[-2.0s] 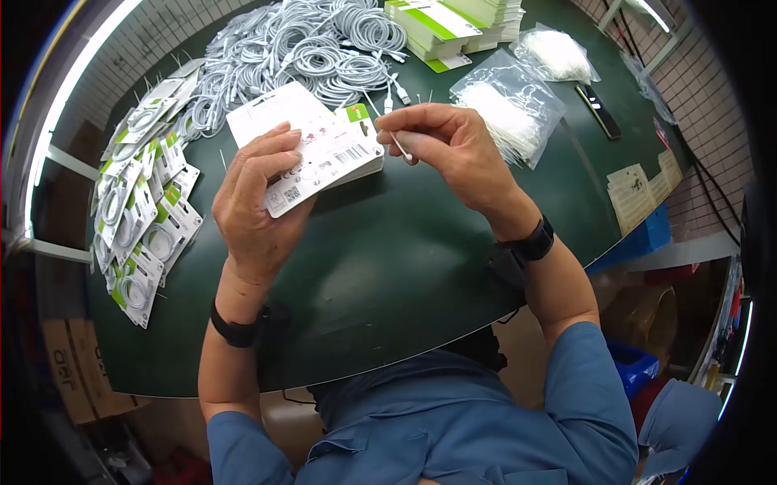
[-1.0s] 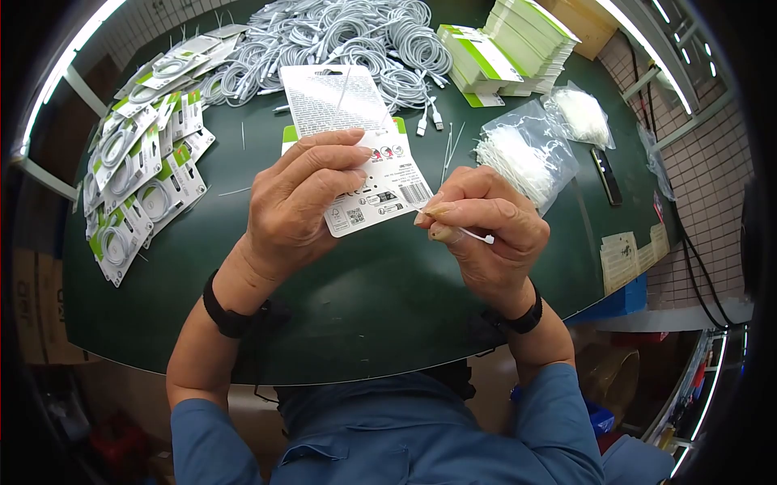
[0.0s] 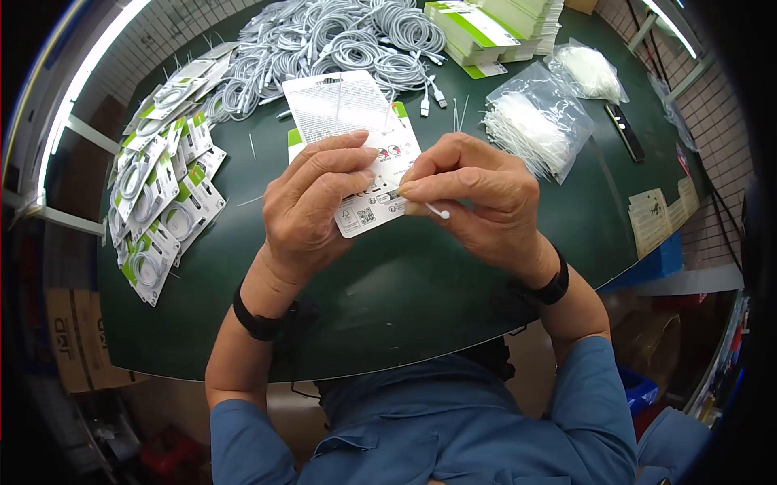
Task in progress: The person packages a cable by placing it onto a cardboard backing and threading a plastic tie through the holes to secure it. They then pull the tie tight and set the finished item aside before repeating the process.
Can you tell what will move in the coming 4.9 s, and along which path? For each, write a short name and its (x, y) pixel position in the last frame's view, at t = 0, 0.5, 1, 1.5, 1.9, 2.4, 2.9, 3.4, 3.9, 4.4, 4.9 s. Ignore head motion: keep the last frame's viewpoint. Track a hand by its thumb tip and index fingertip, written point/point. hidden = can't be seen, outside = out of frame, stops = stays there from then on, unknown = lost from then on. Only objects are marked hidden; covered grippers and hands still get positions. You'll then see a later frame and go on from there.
green and white card with coiled cable attached: (352, 152) (384, 222) (389, 209) (387, 215) (394, 200) (387, 198) (381, 199) (379, 196) (377, 195) (380, 195) (399, 208)
white zip tie: (419, 200) (445, 230) (392, 218) (387, 196) (407, 199) (398, 173) (383, 165) (386, 209) (400, 217) (402, 221) (420, 158)
left hand: (388, 191)/(366, 180) (399, 249)/(401, 234) (376, 173)/(381, 175) (359, 159)/(376, 153) (387, 183)/(390, 151) (374, 176)/(374, 146) (367, 169)/(369, 145) (368, 171)/(371, 147) (366, 173)/(367, 145) (371, 174)/(370, 144) (390, 190)/(388, 154)
right hand: (414, 201)/(409, 189) (439, 248)/(431, 229) (442, 163)/(440, 138) (400, 198)/(381, 199) (408, 185)/(396, 183) (407, 176)/(394, 174) (392, 177)/(394, 168) (389, 211)/(390, 214) (383, 222)/(403, 221) (386, 232)/(408, 224) (410, 177)/(426, 168)

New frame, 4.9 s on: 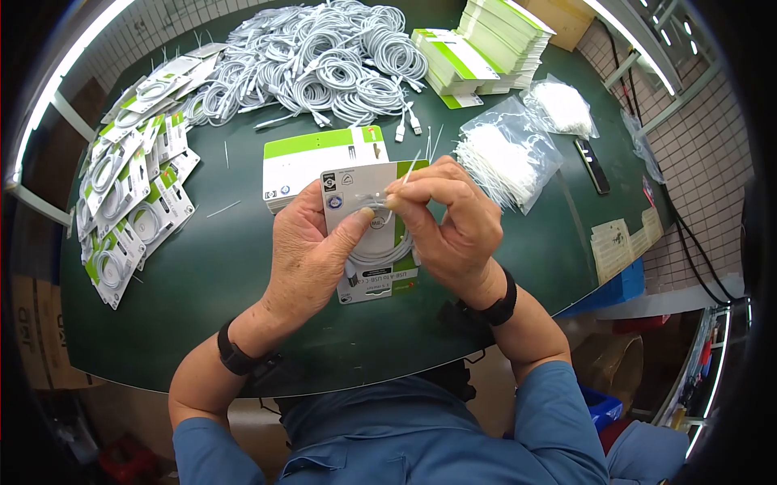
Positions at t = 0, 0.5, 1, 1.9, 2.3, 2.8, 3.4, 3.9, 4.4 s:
green and white card with coiled cable attached: (373, 230) (375, 232) (374, 229) (372, 222) (370, 223) (392, 239) (399, 243) (386, 254) (343, 212)
white zip tie: (399, 184) (391, 189) (383, 210) (374, 208) (375, 209) (397, 232) (399, 238) (382, 237) (341, 179)
right hand: (388, 202)/(405, 195) (392, 208)/(383, 203) (394, 218)/(384, 219) (391, 209)/(380, 206) (394, 207)/(382, 195) (408, 175)/(400, 171) (402, 200)/(397, 203) (378, 192)/(395, 192) (396, 185)/(404, 169)

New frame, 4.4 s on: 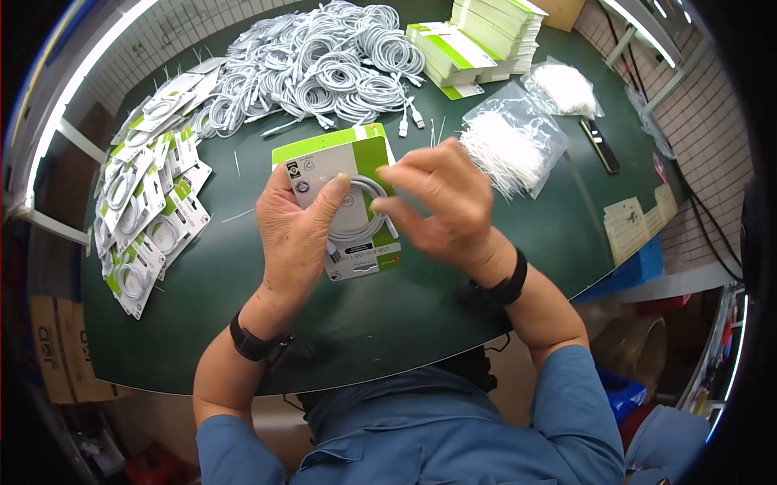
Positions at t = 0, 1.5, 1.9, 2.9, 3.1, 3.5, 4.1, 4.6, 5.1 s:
green and white card with coiled cable attached: (348, 209) (359, 214) (362, 202) (372, 193) (315, 176) (157, 110) stops
white zip tie: (344, 177) (353, 176) (362, 165) (368, 159) (302, 131) hidden hidden hidden hidden
left hand: (343, 180)/(331, 162) (340, 177)/(335, 157) (353, 186)/(335, 146) (358, 258)/(359, 231) (305, 239)/(309, 223) (145, 149)/(147, 147) (250, 132)/(252, 125) (248, 130)/(233, 119) (230, 128)/(208, 109)
right hand: (396, 178)/(401, 162) (379, 196)/(372, 182) (385, 184)/(376, 166) (404, 176)/(392, 153) (401, 167)/(389, 146) (383, 193)/(374, 183) (382, 197)/(373, 191) stops

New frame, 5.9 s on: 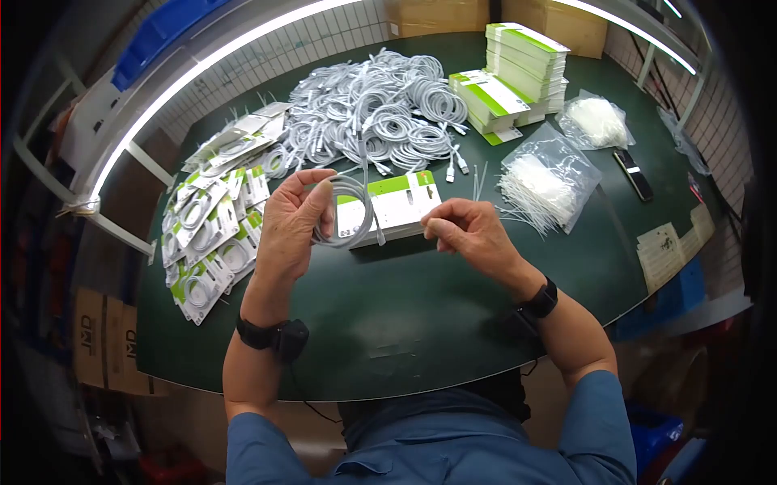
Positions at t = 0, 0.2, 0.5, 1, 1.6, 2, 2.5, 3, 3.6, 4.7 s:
coiled white USB cable: (340, 212) (392, 251) (400, 255) (407, 262) (450, 176) (406, 224) (393, 241) (396, 275) (404, 278) (419, 234)
left hand: (325, 183)/(330, 177) (391, 219)/(391, 207) (412, 236)/(407, 220) (405, 248)/(394, 249) (435, 255)/(436, 234) (354, 220)/(389, 208) (345, 216)/(374, 204) (397, 265)/(403, 240) (397, 276)/(401, 260) (429, 279)/(410, 217)
right hand: (429, 226)/(420, 225) (426, 230)/(411, 230) (420, 247)/(405, 243) (421, 248)/(409, 241) (477, 176)/(456, 177) (432, 215)/(408, 210) (427, 219)/(401, 210) (411, 264)/(412, 292) (410, 276)/(419, 298) (433, 229)/(432, 258)

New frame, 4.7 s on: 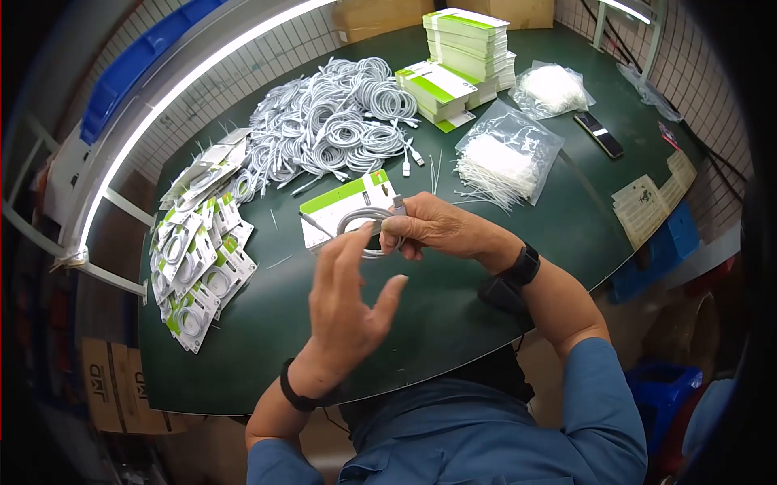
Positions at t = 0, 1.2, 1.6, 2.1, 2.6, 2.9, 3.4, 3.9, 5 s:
coiled white USB cable: (368, 232) (339, 245) (365, 268) (366, 224) (388, 182) (398, 179) (408, 156) (361, 237) (348, 259)
green and white backing card: (350, 209) (350, 209) (350, 209) (350, 209) (350, 209) (360, 207) (348, 195) (364, 281) (359, 276)
left hand: (384, 273)/(345, 218) (361, 280)/(366, 271) (363, 312)/(379, 300) (361, 269)/(372, 263) (358, 228)/(346, 184) (356, 236)/(344, 185) (330, 211)/(332, 197) (375, 284)/(368, 281) (356, 295)/(369, 277)
right hand: (380, 225)/(388, 253) (374, 273)/(350, 249) (400, 306)/(382, 282) (392, 259)/(382, 242) (405, 205)/(393, 192) (411, 204)/(398, 188) (417, 183)/(411, 170) (377, 262)/(366, 252) (373, 289)/(355, 282)

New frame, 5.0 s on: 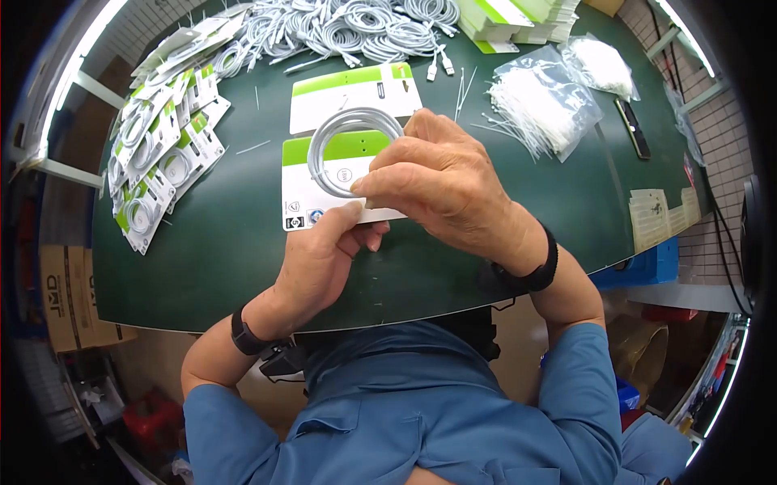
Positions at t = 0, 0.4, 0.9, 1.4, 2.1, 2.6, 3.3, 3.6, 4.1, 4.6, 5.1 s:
coiled white USB cable: (356, 152) (371, 131) (360, 138) (360, 137) (367, 138) (367, 139) (319, 106) (320, 108) (322, 113) (327, 120) (334, 125)
green and white backing card: (358, 178) (360, 150) (360, 155) (355, 151) (362, 148) (362, 142) (333, 114) (337, 116) (342, 124) (349, 129) (355, 133)
white zip tie: hidden hidden hidden hidden (485, 124) (485, 124) (485, 124) (494, 128) (506, 135) (487, 109) (491, 112)
left hand: (351, 203)/(371, 183) (360, 177)/(377, 153) (350, 143)/(353, 133) (350, 143)/(354, 135) (356, 140)/(357, 128) (359, 143)/(354, 125) (309, 110)/(305, 104) (311, 110)/(305, 104) (315, 116)/(306, 105) (322, 122)/(312, 105) (330, 127)/(319, 109)
right hand: (380, 200)/(360, 185) (378, 187)/(372, 164) (369, 193)/(358, 171) (370, 190)/(359, 176) (379, 190)/(373, 178) (381, 186)/(375, 177) (494, 131)/(498, 125) (473, 132)/(478, 130) (504, 144)/(510, 139) (489, 126)/(488, 119) (491, 123)/(491, 122)

